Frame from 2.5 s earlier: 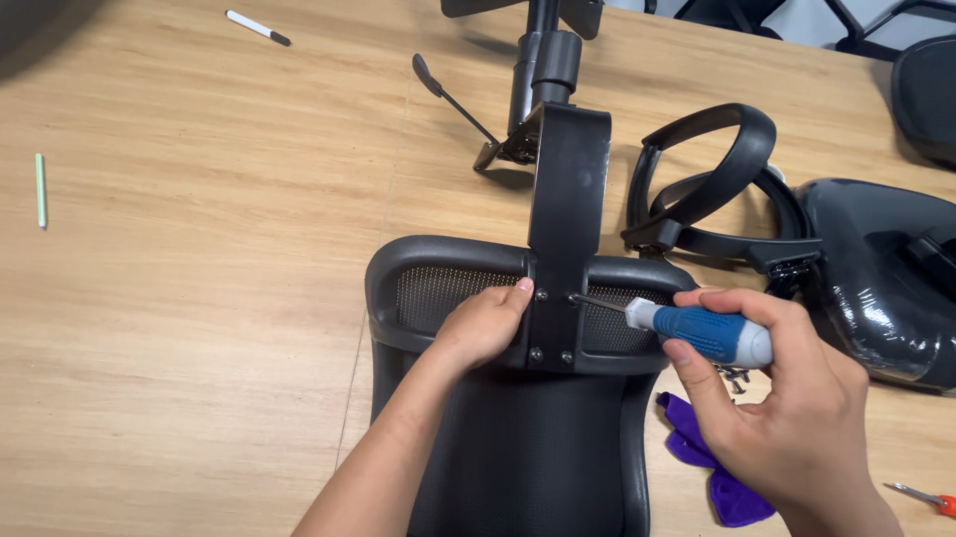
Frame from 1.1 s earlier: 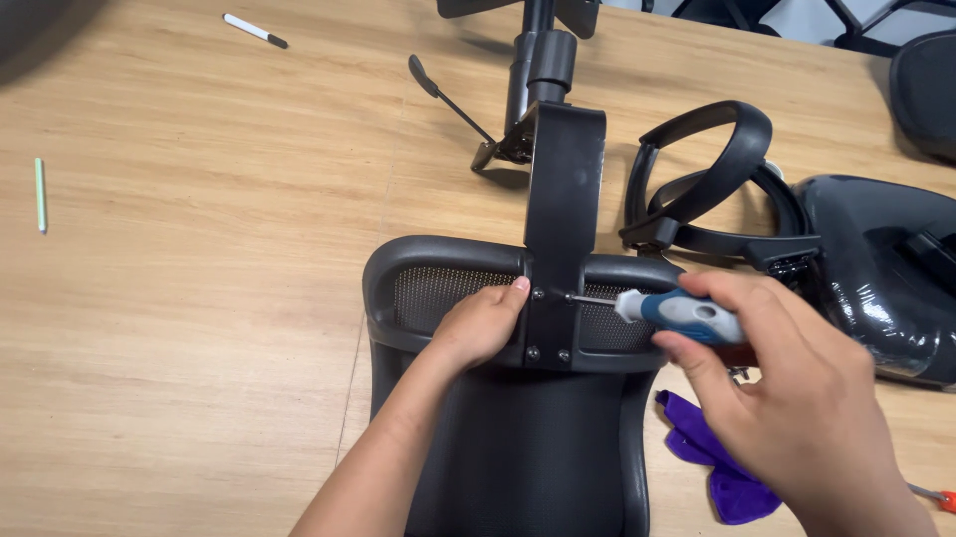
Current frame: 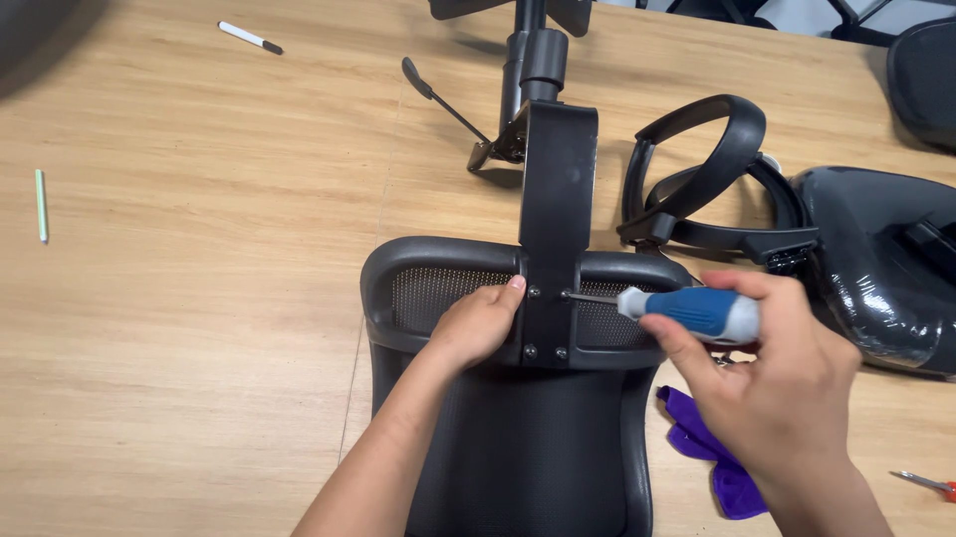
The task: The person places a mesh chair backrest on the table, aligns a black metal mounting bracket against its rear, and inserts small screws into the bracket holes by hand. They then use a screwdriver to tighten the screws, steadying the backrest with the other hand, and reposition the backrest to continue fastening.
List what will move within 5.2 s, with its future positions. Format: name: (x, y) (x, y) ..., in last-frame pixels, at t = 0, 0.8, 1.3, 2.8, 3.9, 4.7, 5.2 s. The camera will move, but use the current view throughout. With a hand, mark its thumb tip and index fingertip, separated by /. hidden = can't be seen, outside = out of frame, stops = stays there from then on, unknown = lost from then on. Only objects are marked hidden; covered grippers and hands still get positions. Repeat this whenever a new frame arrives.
blue and gray screwdriver: (680, 309) (685, 311) (670, 311) (683, 313) (676, 321) (633, 324) (630, 323)
left hand: (516, 277)/(517, 299) (515, 277)/(516, 303) (516, 277)/(517, 303) (514, 279)/(515, 307) (538, 323)/(522, 318) stops
right hand: (644, 322)/(704, 278) (663, 306)/(728, 274) (646, 328)/(692, 282) (666, 306)/(731, 283) (645, 326)/(717, 282) (611, 343)/(657, 293) (606, 340)/(653, 298)

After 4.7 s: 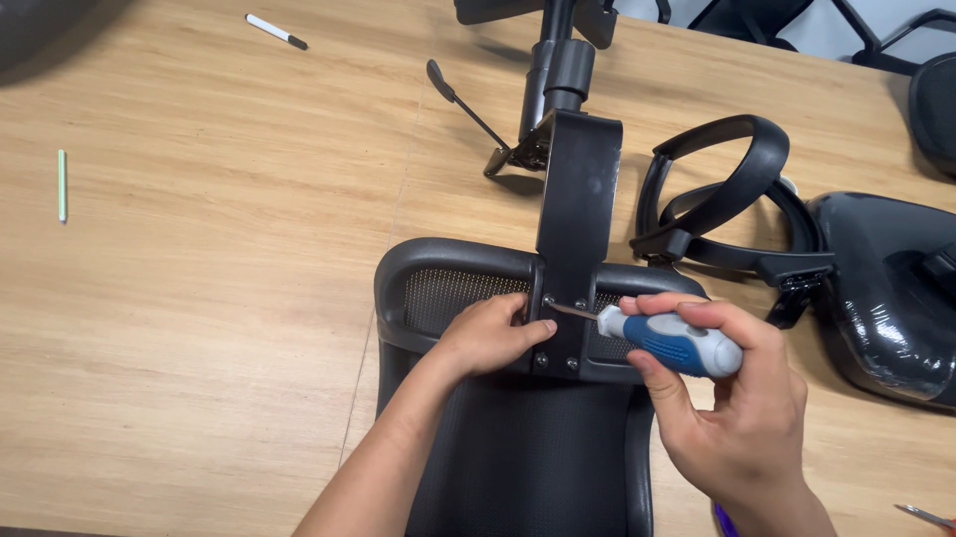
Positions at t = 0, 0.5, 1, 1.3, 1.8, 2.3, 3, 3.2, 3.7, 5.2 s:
blue and gray screwdriver: (660, 336) (658, 335) (654, 328) (652, 314) (654, 308) (675, 292) (676, 313) (655, 313) (643, 313) (630, 313)
right hand: (636, 353)/(687, 306) (631, 350)/(684, 311) (616, 346)/(701, 302) (638, 346)/(667, 285) (625, 336)/(659, 286) (651, 292)/(697, 254) (652, 299)/(723, 276) (634, 321)/(694, 270) (606, 326)/(676, 277) (620, 326)/(655, 263)

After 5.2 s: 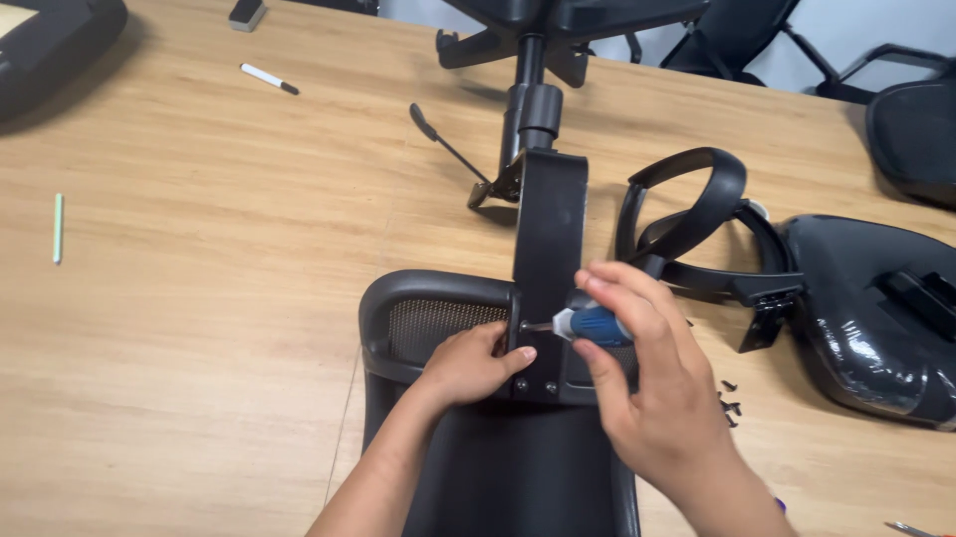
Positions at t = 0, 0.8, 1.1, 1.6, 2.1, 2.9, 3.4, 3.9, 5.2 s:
blue and gray screwdriver: (590, 324) (616, 386) (602, 387) (574, 408) (578, 413) (654, 423) (636, 433) (615, 430) (632, 416)
left hand: (535, 354)/(511, 346) (530, 353)/(512, 344) (530, 353)/(510, 350) (531, 353)/(511, 346) (532, 351)/(510, 344) (543, 373)/(520, 331) (540, 381)/(519, 331) stops
right hand: (583, 336)/(607, 277) (596, 391)/(644, 337) (582, 397)/(621, 344) (575, 449)/(567, 383) (553, 434)/(596, 382) (646, 436)/(686, 392) (626, 458)/(652, 410) (587, 457)/(626, 404) (608, 427)/(668, 391)

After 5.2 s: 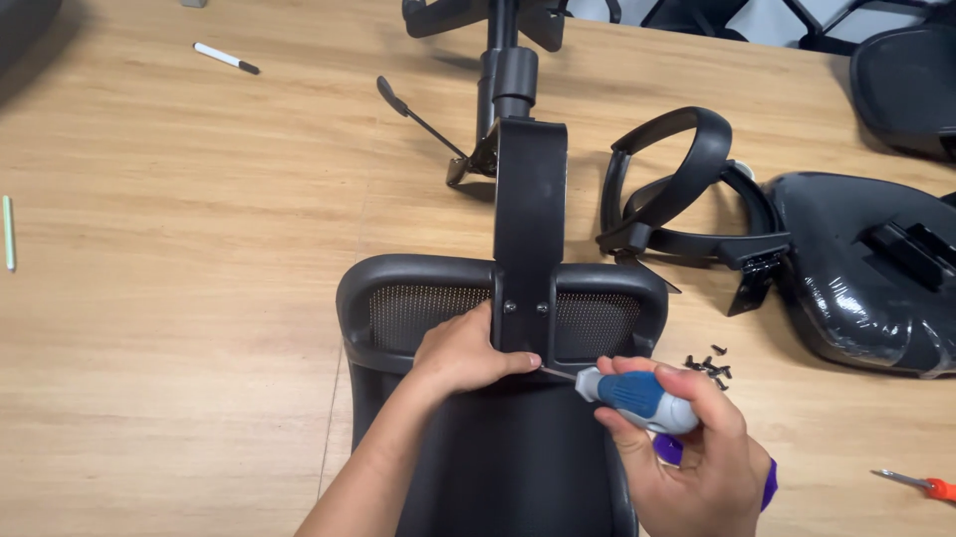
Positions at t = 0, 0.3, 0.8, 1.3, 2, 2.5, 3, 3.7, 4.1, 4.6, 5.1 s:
blue and gray screwdriver: (627, 395) (629, 411) (635, 413) (634, 391) (643, 384) (564, 382) (507, 383) (587, 348) (557, 336) (506, 362) (530, 287)
black mesh chair backrest with attached bracket and base: (526, 307) (529, 306) (528, 313) (529, 313) (509, 304) (482, 305) (469, 296) (450, 291) (404, 280) (355, 280) (379, 258)
left hand: (538, 367)/(508, 318) (545, 323)/(508, 320) (542, 327)/(484, 314) (543, 328)/(484, 316) (521, 319)/(471, 315) (494, 324)/(447, 312) (507, 312)/(440, 267) (480, 318)/(428, 268) (434, 314)/(381, 258) (381, 315)/(338, 263) (457, 224)/(412, 147)
right hand: (603, 408)/(663, 368) (598, 417)/(665, 387) (604, 418)/(668, 382) (600, 395)/(666, 360) (616, 388)/(683, 318) (530, 377)/(538, 345) (474, 388)/(480, 362) (553, 357)/(559, 333) (531, 345)/(540, 321) (484, 369)/(492, 338) (514, 288)/(508, 263)

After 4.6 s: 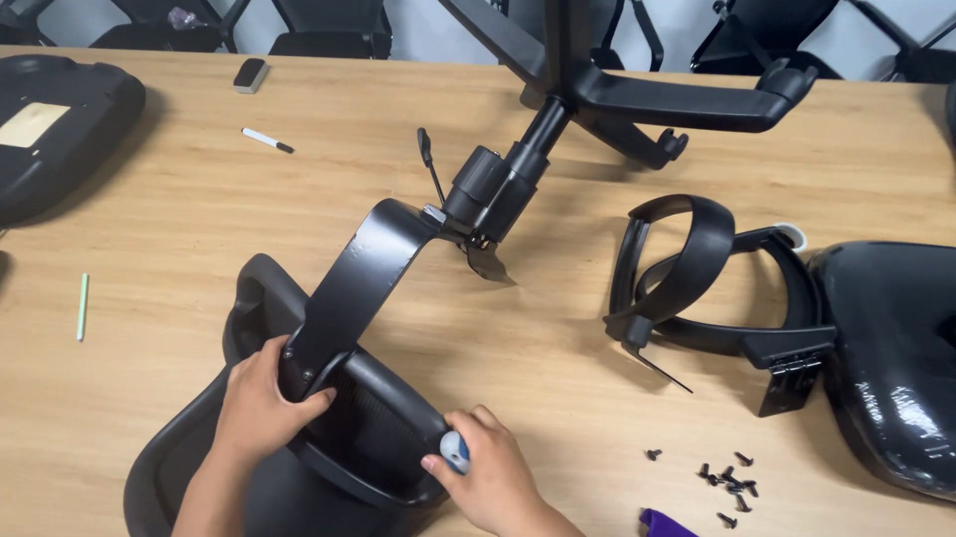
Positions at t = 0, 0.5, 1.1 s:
blue and gray screwdriver: (457, 453) (486, 368) (492, 271)
black mesh chair backrest with attached bracket and base: (299, 365) (290, 356) (292, 322)
left hand: (331, 397)/(297, 343) (397, 306)/(335, 237) (361, 299)/(328, 230)
right hand: (427, 462)/(447, 423) (464, 371)/(467, 340) (507, 247)/(518, 241)

